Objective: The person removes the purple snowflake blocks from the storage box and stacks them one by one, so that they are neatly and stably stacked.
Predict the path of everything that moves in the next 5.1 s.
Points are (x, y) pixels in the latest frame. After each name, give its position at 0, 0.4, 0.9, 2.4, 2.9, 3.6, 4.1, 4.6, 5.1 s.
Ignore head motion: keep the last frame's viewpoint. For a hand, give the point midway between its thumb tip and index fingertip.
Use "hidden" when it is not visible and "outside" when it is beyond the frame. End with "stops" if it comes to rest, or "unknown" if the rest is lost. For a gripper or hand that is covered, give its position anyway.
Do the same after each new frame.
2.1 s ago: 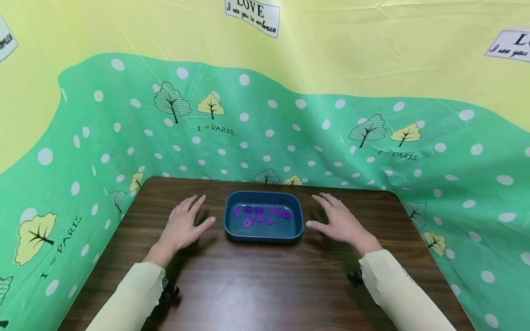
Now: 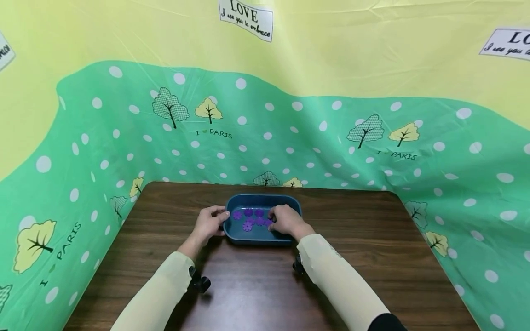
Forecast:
purple snowflake block: (269, 222) (269, 222) (275, 213) (318, 218) stops
right hand: (275, 224) (275, 225) (282, 216) (327, 220) (328, 220) (321, 208) (301, 201) (278, 209) (269, 219)

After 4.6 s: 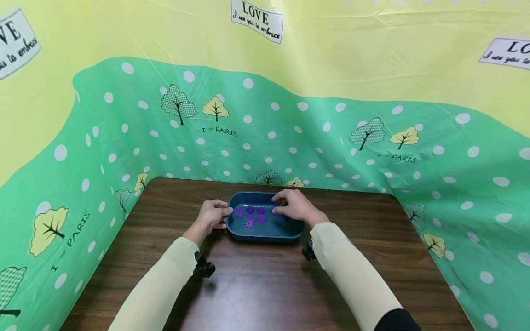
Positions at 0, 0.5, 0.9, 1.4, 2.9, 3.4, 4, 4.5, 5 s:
purple snowflake block: (261, 219) (261, 219) (261, 219) (261, 218) (267, 213) (276, 209) (299, 201) (316, 207) (319, 215)
right hand: (280, 207) (271, 217) (267, 220) (266, 220) (273, 215) (284, 211) (306, 204) (324, 209) (328, 216)

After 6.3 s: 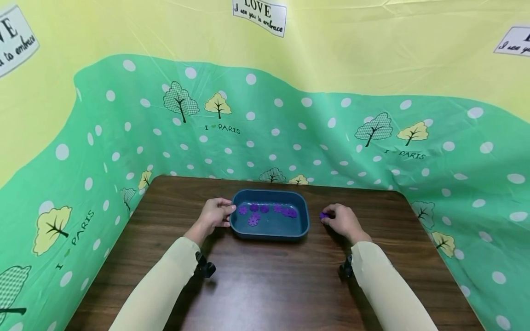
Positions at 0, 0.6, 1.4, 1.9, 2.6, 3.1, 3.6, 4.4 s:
right hand: (332, 217) (328, 207) (289, 201) (267, 213) (258, 223) stops

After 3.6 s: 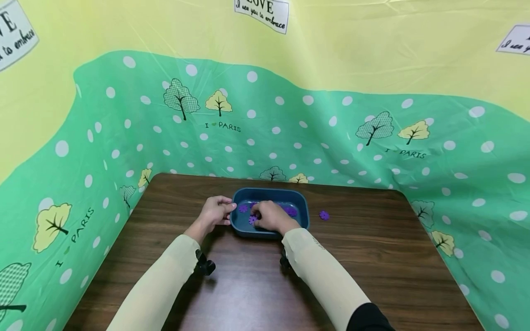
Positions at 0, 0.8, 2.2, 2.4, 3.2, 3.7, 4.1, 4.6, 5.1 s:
purple snowflake block: (253, 220) (253, 221) (256, 221) (257, 221) (259, 220) (262, 224) (267, 223) (270, 223) (271, 224)
right hand: (259, 221) (257, 223) (262, 223) (263, 223) (264, 223) (268, 226) (272, 225) (276, 224) (278, 226)

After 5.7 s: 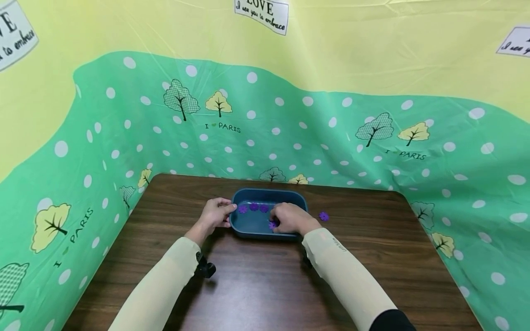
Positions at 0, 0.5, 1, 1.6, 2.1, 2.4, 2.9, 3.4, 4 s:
purple snowflake block: (272, 225) (274, 222) (281, 216) (298, 208) (316, 207) (325, 212) stops
right hand: (280, 228) (281, 225) (288, 217) (305, 210) (324, 210) (335, 213) stops

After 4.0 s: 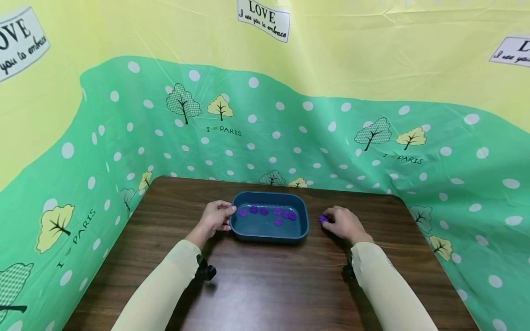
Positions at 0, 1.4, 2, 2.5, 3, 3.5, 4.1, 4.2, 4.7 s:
purple snowflake block: (279, 221) (279, 221) (279, 221) (278, 221) (277, 221) (277, 221) (276, 219) (278, 217) (286, 209)
right hand: (333, 219) (293, 207) (285, 219) (284, 221) (284, 222) (283, 223) (283, 221) (284, 219) (290, 214)

